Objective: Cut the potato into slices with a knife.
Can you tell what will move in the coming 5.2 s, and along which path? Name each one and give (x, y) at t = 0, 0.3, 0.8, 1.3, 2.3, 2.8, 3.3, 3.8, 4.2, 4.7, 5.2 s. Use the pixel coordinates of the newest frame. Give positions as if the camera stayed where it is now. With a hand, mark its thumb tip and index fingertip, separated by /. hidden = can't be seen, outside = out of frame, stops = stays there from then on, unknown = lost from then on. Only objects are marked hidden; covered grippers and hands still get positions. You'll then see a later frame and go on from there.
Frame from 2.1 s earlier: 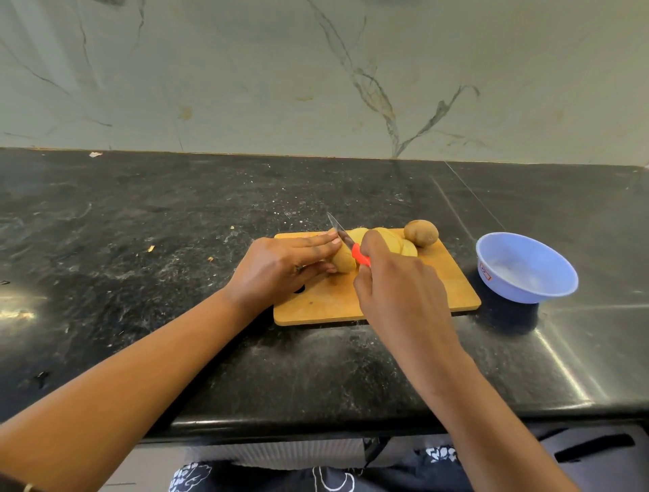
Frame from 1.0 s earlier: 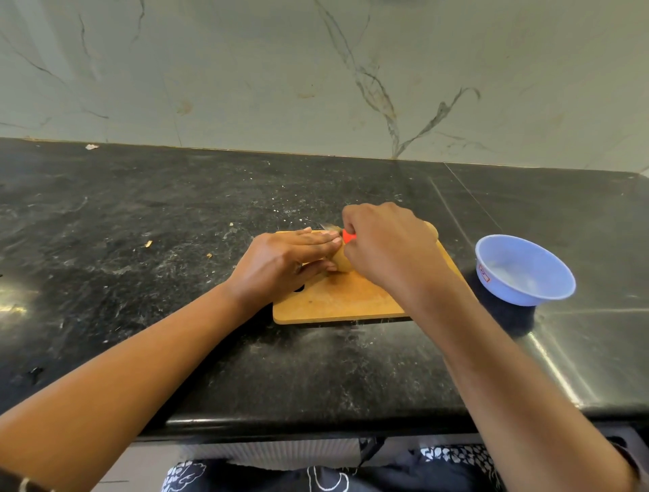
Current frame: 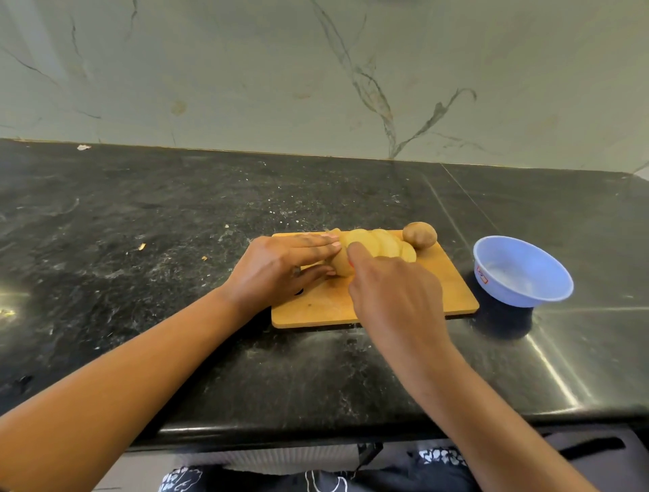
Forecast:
small knife with red handle: hidden hidden hidden hidden (384, 256) (385, 262) (386, 268) (361, 272) (356, 268) (347, 264) (338, 261)
left hand: (332, 266)/(337, 244) (332, 265)/(337, 240) (331, 261)/(334, 237) (332, 260)/(333, 235) (332, 260)/(327, 234) (332, 268)/(324, 225) (346, 277)/(340, 224) (329, 288)/(324, 236) (330, 287)/(322, 237) (332, 281)/(319, 237) (330, 280)/(317, 239)
right hand: (366, 296)/(358, 282) (370, 306)/(363, 291) (358, 295)/(353, 278) (359, 305)/(358, 295) (393, 267)/(392, 261) (396, 286)/(397, 274) (394, 294)/(397, 279) (367, 291)/(360, 269) (363, 282)/(355, 265) (354, 281)/(351, 275) (340, 288)/(339, 281)

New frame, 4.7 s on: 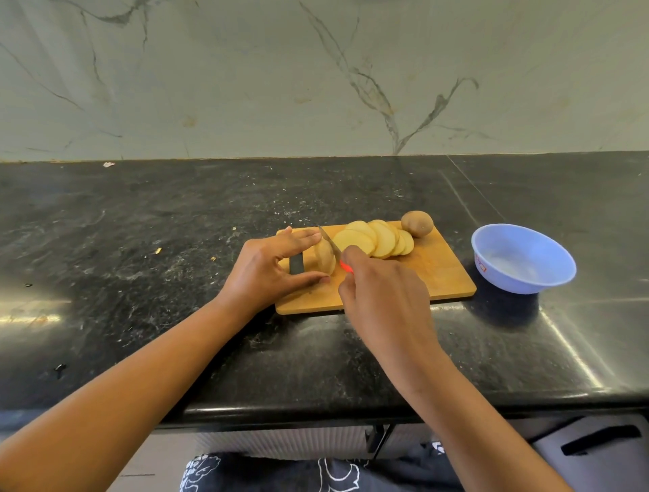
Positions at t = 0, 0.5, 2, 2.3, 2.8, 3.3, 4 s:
small knife with red handle: (340, 257) (333, 255) hidden (341, 281) (339, 251) (332, 254) (327, 248)
right hand: (347, 273)/(345, 267) (336, 280)/(334, 274) (335, 285)/(335, 279) (339, 277)/(337, 269) (346, 257)/(344, 246) (334, 260)/(334, 249) (336, 250)/(331, 242)

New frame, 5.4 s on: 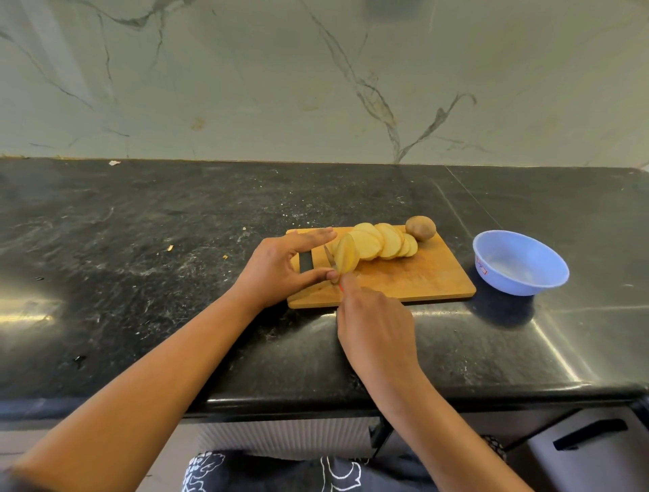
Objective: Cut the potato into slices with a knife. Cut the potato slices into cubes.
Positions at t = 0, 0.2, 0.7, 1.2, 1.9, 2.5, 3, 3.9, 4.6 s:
small knife with red handle: (338, 282) (339, 284) (344, 289) (394, 247) (468, 230) (454, 265) (455, 268) (436, 270) (414, 256)
large sliced potato: (359, 246) (359, 247) (360, 249) (372, 245) (372, 245) (374, 246) (372, 247) (370, 244) (362, 243)
crescent-shaped potato piece: hidden hidden (325, 255) (306, 247) (375, 254) (397, 270) stops
left hand: (337, 272)/(334, 228) (338, 273)/(336, 230) (319, 257)/(322, 262) (296, 241)/(300, 249) (368, 250)/(373, 245) (350, 258)/(358, 215) (356, 259)/(354, 217) (358, 255)/(364, 223) (364, 269)/(387, 207)
right hand: (339, 290)/(338, 265) (337, 291)/(334, 251) (350, 305)/(346, 276) (402, 268)/(399, 252) (478, 246)/(472, 235) (472, 276)/(466, 273) (469, 271)/(468, 272) (442, 272)/(439, 268) (420, 262)/(414, 253)

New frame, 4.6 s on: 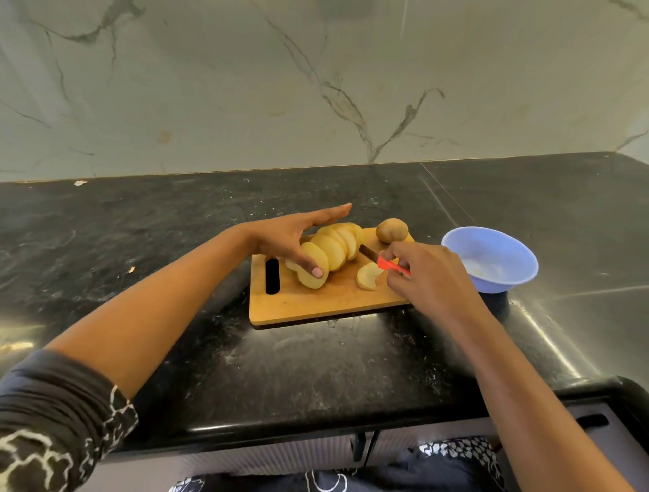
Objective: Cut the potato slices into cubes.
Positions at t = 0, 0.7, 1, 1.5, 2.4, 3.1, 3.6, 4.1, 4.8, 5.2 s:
small knife with red handle: (380, 261) (375, 257) (373, 255) (370, 255) (372, 255) (370, 256) (354, 252) (338, 261) (334, 265) (326, 274)
large sliced potato: (329, 251) (313, 256) (311, 257) (303, 257) (291, 251) (284, 255) (287, 253) (291, 249) (291, 248) (282, 246)
left hand: (330, 278)/(353, 211) (318, 281)/(332, 231) (316, 284)/(329, 230) (313, 283)/(318, 226) (300, 275)/(301, 220) (303, 281)/(301, 236) (302, 284)/(302, 226) (306, 276)/(295, 227) (288, 272)/(277, 220) (305, 265)/(289, 214)
right hand: (386, 266)/(381, 257) (385, 266)/(376, 255) (383, 265)/(376, 255) (377, 263)/(374, 251) (377, 263)/(374, 252) (378, 265)/(374, 253) (364, 260)/(357, 247) (342, 266)/(335, 253) (338, 268)/(335, 262) (327, 277)/(325, 266)

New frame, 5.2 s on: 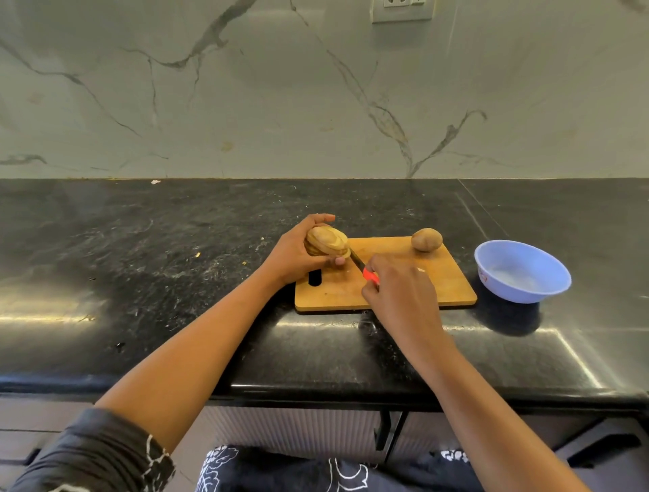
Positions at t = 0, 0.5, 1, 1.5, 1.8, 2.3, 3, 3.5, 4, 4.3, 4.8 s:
small knife with red handle: (365, 270) (359, 277) (361, 267) (362, 266) (360, 264) (435, 238) (416, 258) (419, 259) (458, 257) (463, 256) (449, 257)
large sliced potato: (327, 243) (317, 247) (319, 245) (318, 247) (320, 246) (315, 247) (302, 250) stops
small brown potato: (426, 240) (426, 240) (426, 240) (426, 240) (426, 240) (426, 240) (426, 240) (426, 240) (418, 250) (416, 249) (382, 252)
wooden cutting board: (381, 273) (381, 273) (381, 273) (381, 273) (381, 273) (381, 273) (366, 277) stops
left hand: (346, 261)/(334, 216) (325, 206)/(326, 206) (341, 235)/(314, 209) (308, 206)/(316, 214) (310, 205)/(320, 213) (341, 259)/(290, 225) (322, 289)/(286, 248) (321, 290)/(264, 234) (419, 255)/(416, 220) (424, 255)/(416, 236) (387, 263)/(386, 237)
right hand: (366, 273)/(364, 263) (361, 280)/(358, 268) (364, 271)/(362, 265) (367, 267)/(365, 263) (362, 264)/(362, 261) (440, 248)/(436, 244) (423, 263)/(420, 261) (425, 266)/(420, 272) (465, 269)/(461, 281) (469, 266)/(465, 271) (455, 268)/(453, 278)

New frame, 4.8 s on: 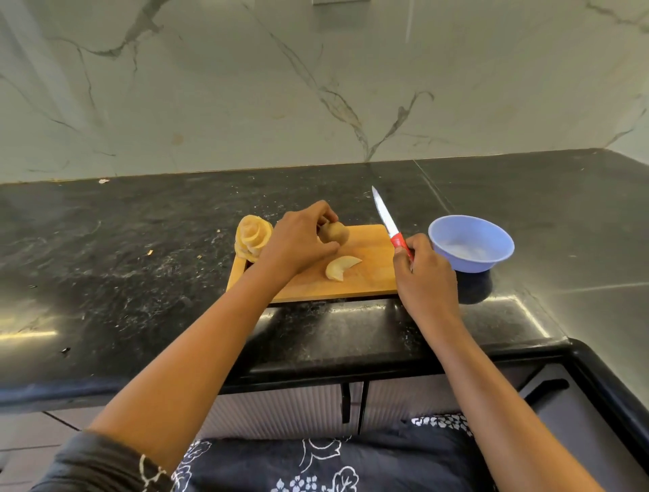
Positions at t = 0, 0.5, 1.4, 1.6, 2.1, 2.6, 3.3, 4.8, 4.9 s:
small knife with red handle: (394, 233) (397, 238) (366, 249) (342, 251) (281, 197) (286, 189) (386, 193) (343, 252) (343, 253)
small brown potato: (334, 234) (323, 244) stops
crescent-shaped potato piece: (340, 267) (340, 267) (369, 258) (368, 256) stops
small potato scrap: hidden hidden hidden hidden (280, 233) (280, 217) (371, 237) stops
left hand: (339, 244)/(337, 219) (323, 264)/(330, 243) (300, 274)/(300, 263) (259, 273)/(254, 257) (266, 246)/(224, 202) (266, 248)/(225, 205) (330, 262)/(329, 218) (323, 253)/(316, 230) (323, 253)/(316, 230)
right hand: (400, 243)/(399, 253) (403, 244)/(402, 254) (371, 253)/(373, 261) (349, 255)/(351, 267) (281, 230)/(293, 218) (289, 227)/(292, 208) (380, 224)/(396, 220) (354, 277)/(348, 252) (352, 273)/(346, 252)

